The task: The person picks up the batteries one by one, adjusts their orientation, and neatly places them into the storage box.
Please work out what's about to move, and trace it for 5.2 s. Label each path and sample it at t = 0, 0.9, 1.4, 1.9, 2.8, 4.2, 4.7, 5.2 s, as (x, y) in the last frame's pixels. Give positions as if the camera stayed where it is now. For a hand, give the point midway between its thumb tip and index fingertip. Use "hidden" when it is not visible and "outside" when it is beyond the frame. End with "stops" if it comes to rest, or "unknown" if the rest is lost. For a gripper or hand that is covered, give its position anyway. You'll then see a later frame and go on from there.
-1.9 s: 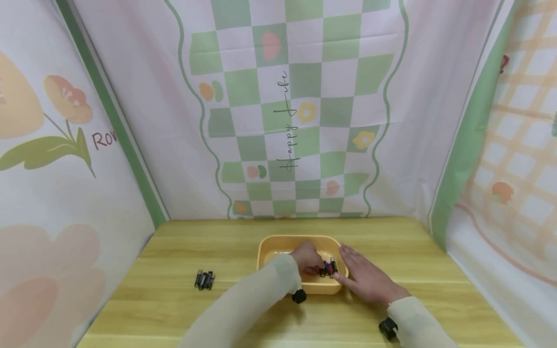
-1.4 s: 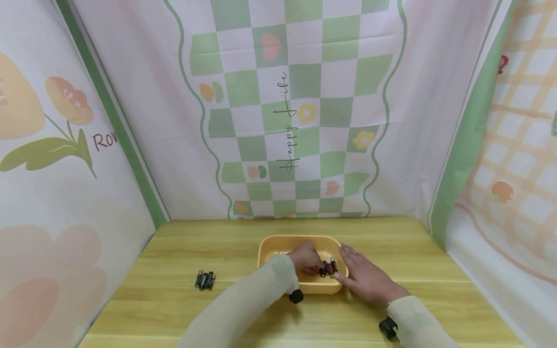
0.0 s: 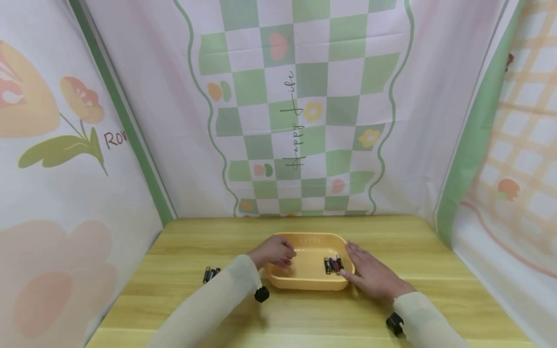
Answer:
left hand: (307, 254) (288, 250) (268, 250) (249, 253) (225, 259) (218, 271) (217, 271) (215, 268)

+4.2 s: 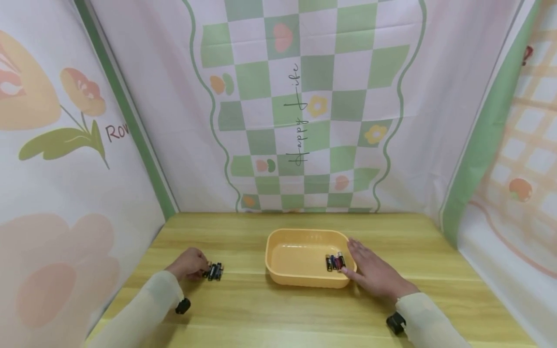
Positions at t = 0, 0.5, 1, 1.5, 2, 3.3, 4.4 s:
black battery with copper top: (206, 271) (206, 271) (202, 269) (202, 265) (206, 261) (237, 249) (269, 246)
left hand: (219, 267) (219, 266) (216, 264) (216, 263) (219, 259) (251, 244) (282, 241)

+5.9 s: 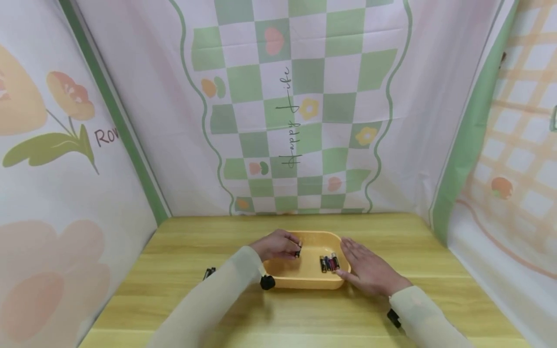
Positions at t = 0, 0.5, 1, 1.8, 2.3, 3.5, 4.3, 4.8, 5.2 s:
black battery with copper top: (298, 250) (308, 257) (310, 260) (315, 264) stops
left hand: (312, 248) (321, 255) (324, 259) (327, 262) (328, 264) (315, 259) (294, 254) (277, 252) (265, 252)

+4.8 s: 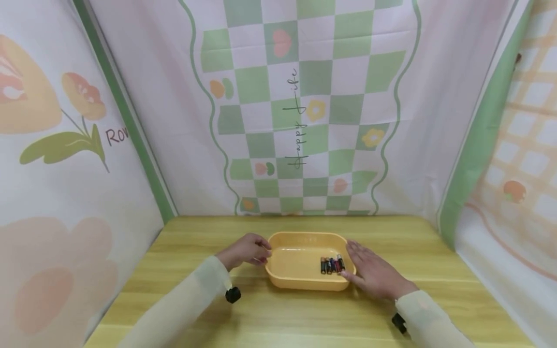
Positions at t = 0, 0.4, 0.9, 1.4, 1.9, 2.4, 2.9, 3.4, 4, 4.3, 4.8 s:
black cylindrical battery: (212, 275) (212, 275) (212, 275) (212, 275) (212, 275) (210, 274) (208, 272) (208, 268) (212, 263) (220, 258) (236, 245)
left hand: (282, 252) (270, 252) (246, 254) (225, 264) (222, 271) (222, 273) (222, 269) (221, 267) (226, 260) (234, 254) (248, 242)

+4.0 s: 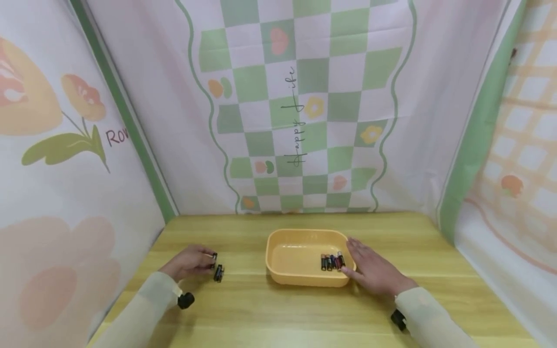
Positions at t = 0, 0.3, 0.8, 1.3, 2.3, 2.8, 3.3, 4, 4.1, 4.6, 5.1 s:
black cylindrical battery: (213, 261) (221, 255) (237, 243) (250, 236) (279, 234) (291, 236) (301, 244) (310, 247) (311, 248) (313, 256) (317, 260)
left hand: (226, 258) (234, 252) (248, 240) (262, 234) (291, 232) (304, 235) (315, 242) (324, 245) (324, 246) (323, 255) (328, 260)

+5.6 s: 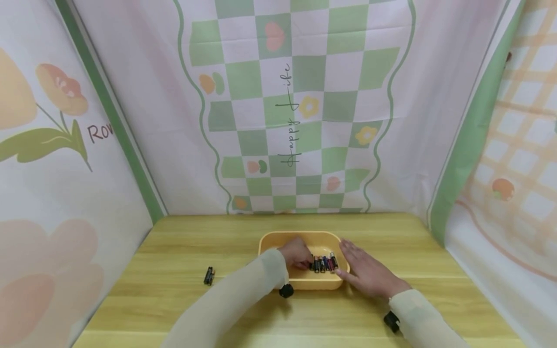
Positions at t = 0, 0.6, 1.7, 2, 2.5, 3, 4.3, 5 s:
left hand: (323, 262) (320, 259) (302, 250) (291, 246) (272, 247) (251, 250) (221, 267) (220, 270)

